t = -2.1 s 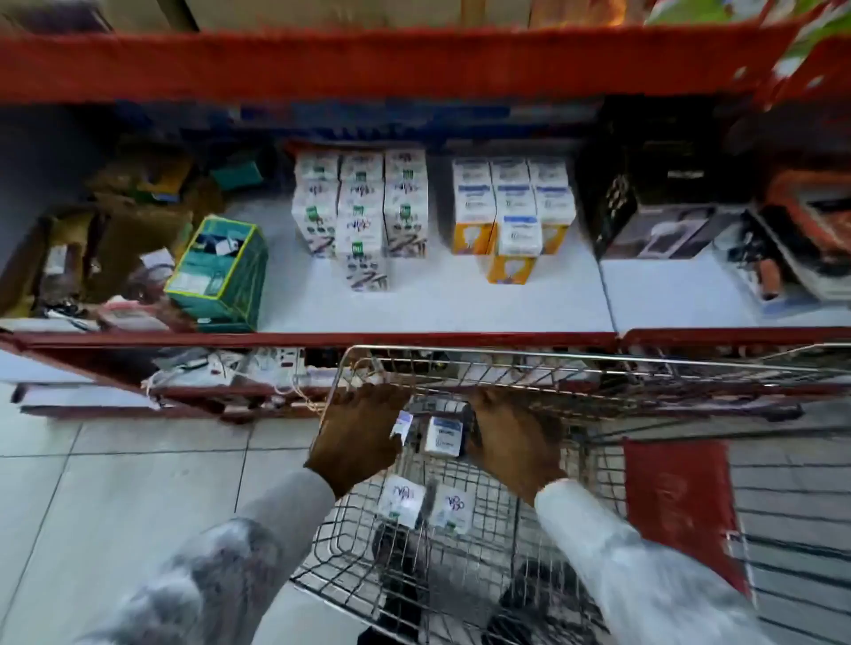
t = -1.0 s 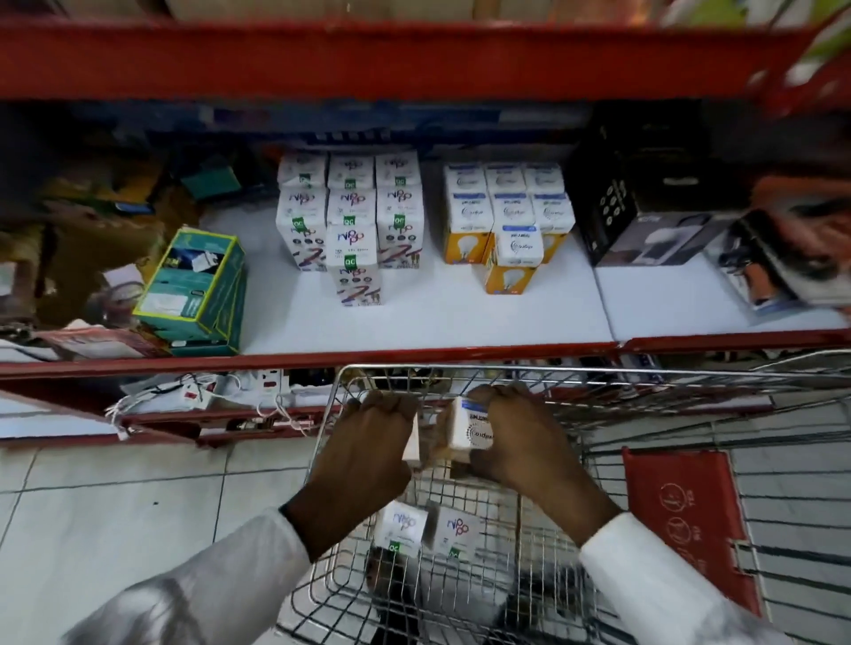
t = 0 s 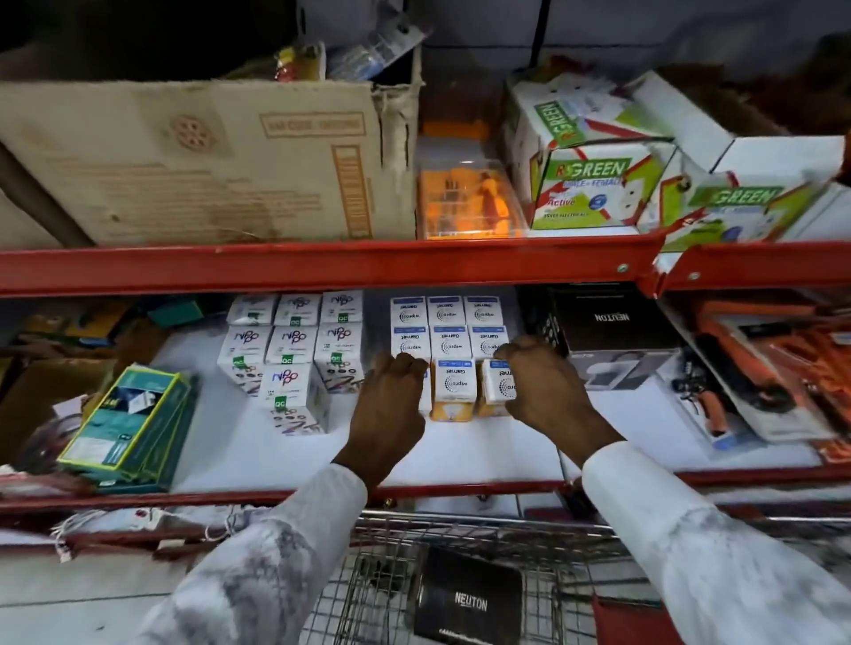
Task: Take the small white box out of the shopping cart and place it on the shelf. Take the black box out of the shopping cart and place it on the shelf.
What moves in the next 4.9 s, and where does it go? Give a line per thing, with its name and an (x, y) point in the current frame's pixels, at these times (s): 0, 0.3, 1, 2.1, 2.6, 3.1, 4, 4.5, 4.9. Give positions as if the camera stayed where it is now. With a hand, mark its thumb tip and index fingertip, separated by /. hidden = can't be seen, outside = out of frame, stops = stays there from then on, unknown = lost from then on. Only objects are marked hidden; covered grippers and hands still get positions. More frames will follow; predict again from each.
small white Nippo box: outside outside outside outside (242, 592) (212, 414) (248, 402) (237, 407) (237, 407)
small white Nippo box: outside outside outside outside (339, 624) (328, 410) (334, 397) (341, 398) (341, 398)
left hand: (402, 417)/(422, 369) (410, 415)/(426, 366) (383, 552)/(387, 484) outside outside/(242, 527) (199, 458)/(205, 381) (227, 424)/(237, 373) (343, 569)/(346, 491) (435, 624)/(428, 572)
right hand: (511, 404)/(498, 362) (509, 404)/(494, 362) (464, 522)/(469, 453) outside outside/(341, 570) (319, 456)/(327, 375) (331, 426)/(331, 363) (404, 555)/(412, 474) (491, 621)/(493, 579)

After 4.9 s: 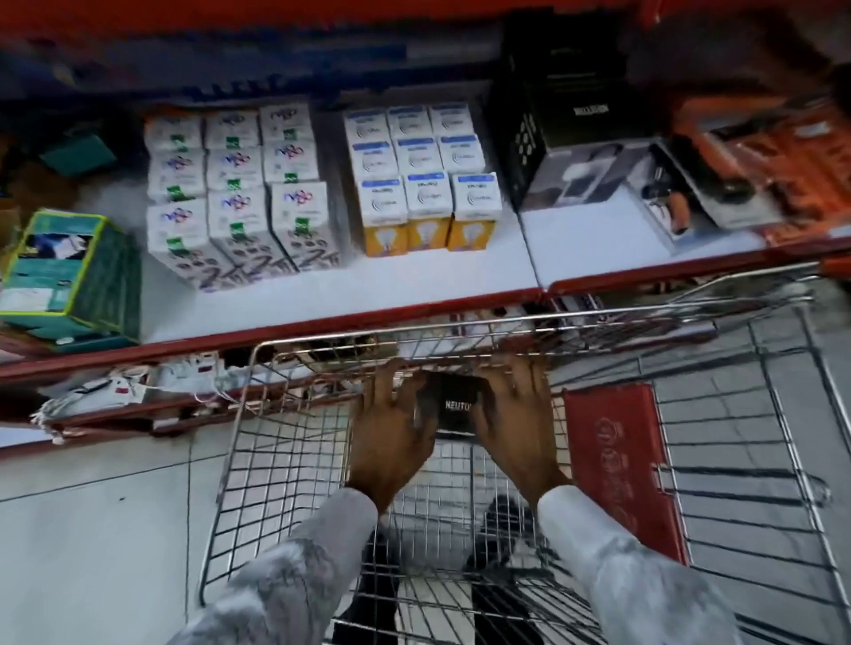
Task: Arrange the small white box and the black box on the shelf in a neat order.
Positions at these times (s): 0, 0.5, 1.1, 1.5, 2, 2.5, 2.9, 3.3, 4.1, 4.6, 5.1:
black Neuton box: (455, 406) (454, 409) (528, 357) (605, 202) (605, 199) (593, 207) (593, 204) (594, 203) (615, 203) stops
left hand: (431, 412)/(420, 376) (435, 420)/(424, 410) (508, 340)/(489, 347) (606, 154)/(587, 150) (602, 194)/(591, 183) (590, 202)/(574, 190) (596, 207)/(580, 189) (597, 208)/(578, 186) (397, 209)/(374, 195) (401, 197)/(380, 178) (398, 196)/(379, 181)
right hand: (480, 402)/(479, 373) (484, 418)/(491, 420) (627, 337)/(638, 340) (749, 159)/(750, 159) (714, 175)/(705, 196) (683, 191)/(674, 188) (679, 192)/(667, 192) (681, 190)/(667, 188) (520, 190)/(530, 160) (482, 197)/(494, 184) (479, 190)/(487, 180)

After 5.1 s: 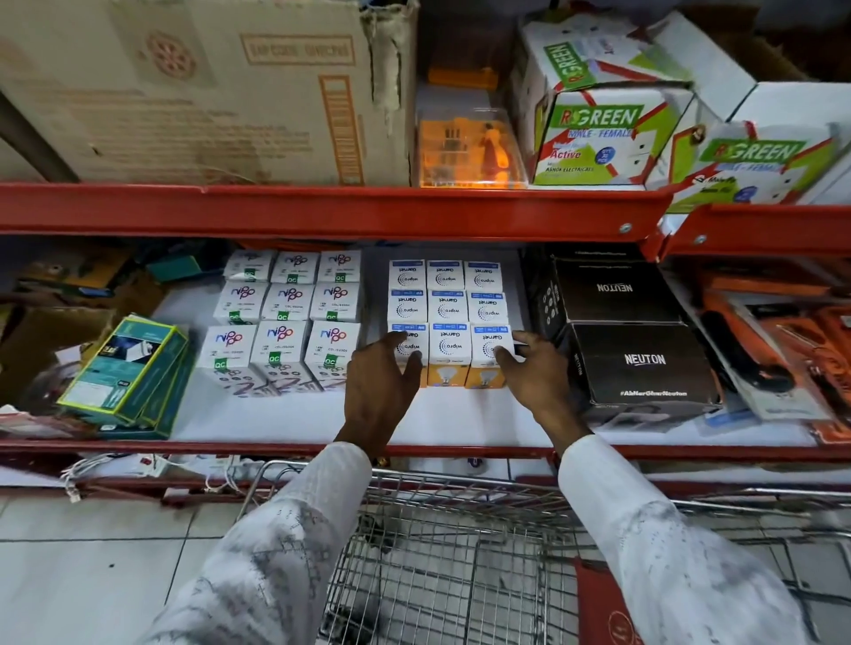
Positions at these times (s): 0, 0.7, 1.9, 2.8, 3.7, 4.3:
small white Nippo box: (231, 358) (231, 358) (248, 355) (244, 355) stops
left hand: (419, 349)/(405, 332) (355, 403)/(352, 354) (221, 385)/(249, 337) (229, 380)/(247, 334) stops
right hand: (498, 349)/(508, 337) (410, 377)/(426, 323) (348, 369)/(322, 329) (337, 375)/(323, 341) (340, 379)/(324, 341) (337, 387)/(317, 342)

